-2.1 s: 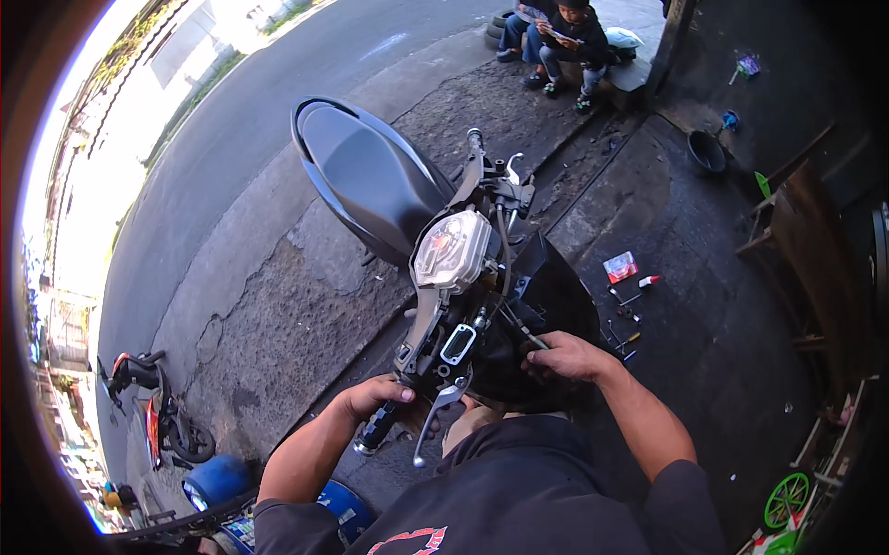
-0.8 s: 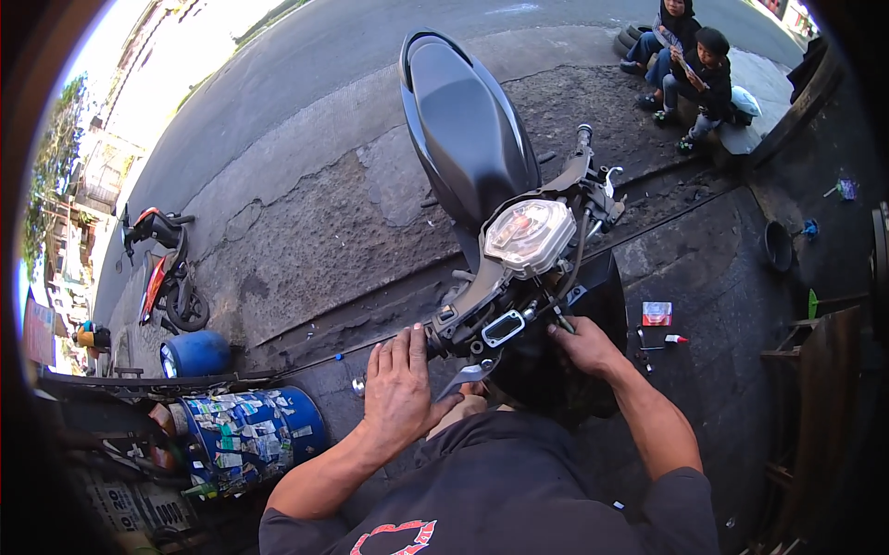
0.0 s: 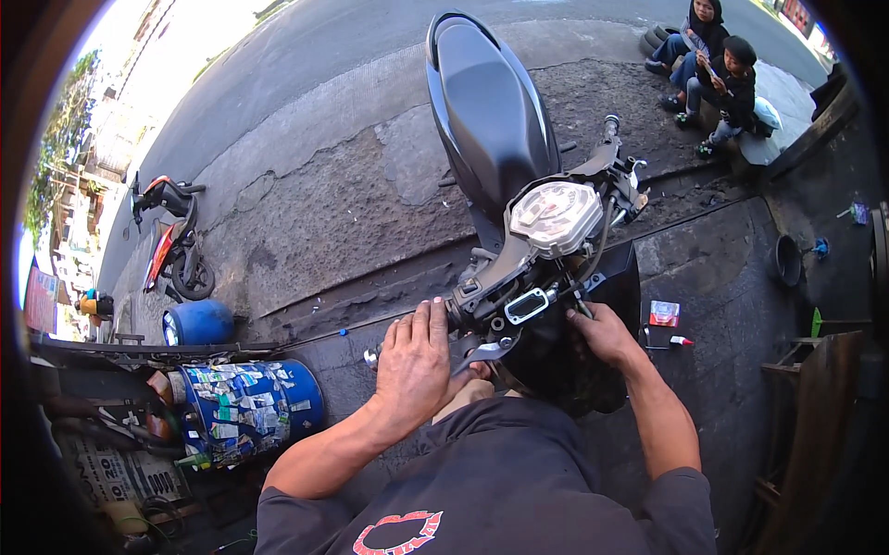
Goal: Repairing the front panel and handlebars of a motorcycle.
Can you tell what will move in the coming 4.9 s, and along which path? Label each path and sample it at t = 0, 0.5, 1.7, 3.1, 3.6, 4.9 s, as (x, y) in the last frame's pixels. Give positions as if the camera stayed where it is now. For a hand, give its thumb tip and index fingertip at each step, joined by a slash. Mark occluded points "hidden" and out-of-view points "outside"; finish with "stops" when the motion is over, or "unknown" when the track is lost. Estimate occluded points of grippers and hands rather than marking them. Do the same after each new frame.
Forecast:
silver brake lever: (472, 357) (469, 347) (473, 344) (472, 366) (463, 360) (460, 343)
thin metal hand tool: (583, 308) (585, 308) (593, 325) (453, 478) (451, 469) (449, 465)
left hand: (462, 363)/(436, 302) (458, 359)/(436, 303) (463, 358)/(437, 301) (452, 328)/(475, 366) (460, 324)/(471, 366) (454, 326)/(458, 346)
right hand: (568, 313)/(573, 328) (571, 313)/(571, 328) (582, 331)/(571, 334) (437, 470)/(436, 467) (432, 464)/(430, 464) (435, 457)/(430, 458)

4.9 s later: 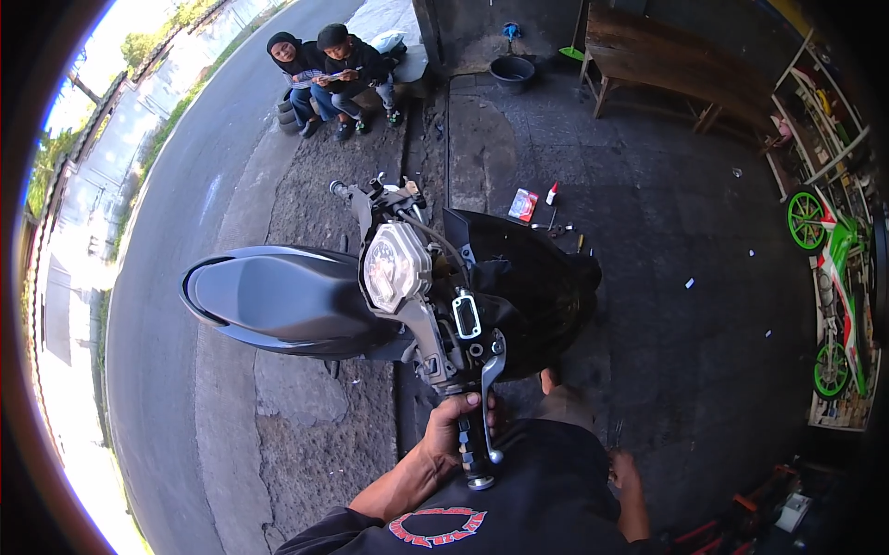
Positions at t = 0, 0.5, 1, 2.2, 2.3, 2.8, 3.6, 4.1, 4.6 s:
silver brake lever: (488, 398) (506, 391) (509, 392) (503, 394) (503, 395) (495, 397) (507, 394) (509, 392) (482, 397)
left hand: (468, 400)/(490, 401) (471, 394)/(515, 389) (470, 392)/(516, 390) (472, 393)/(508, 390) (470, 396)/(503, 388) (471, 399)/(498, 391) (469, 394)/(512, 387) (465, 394)/(517, 389) (468, 391)/(489, 398)

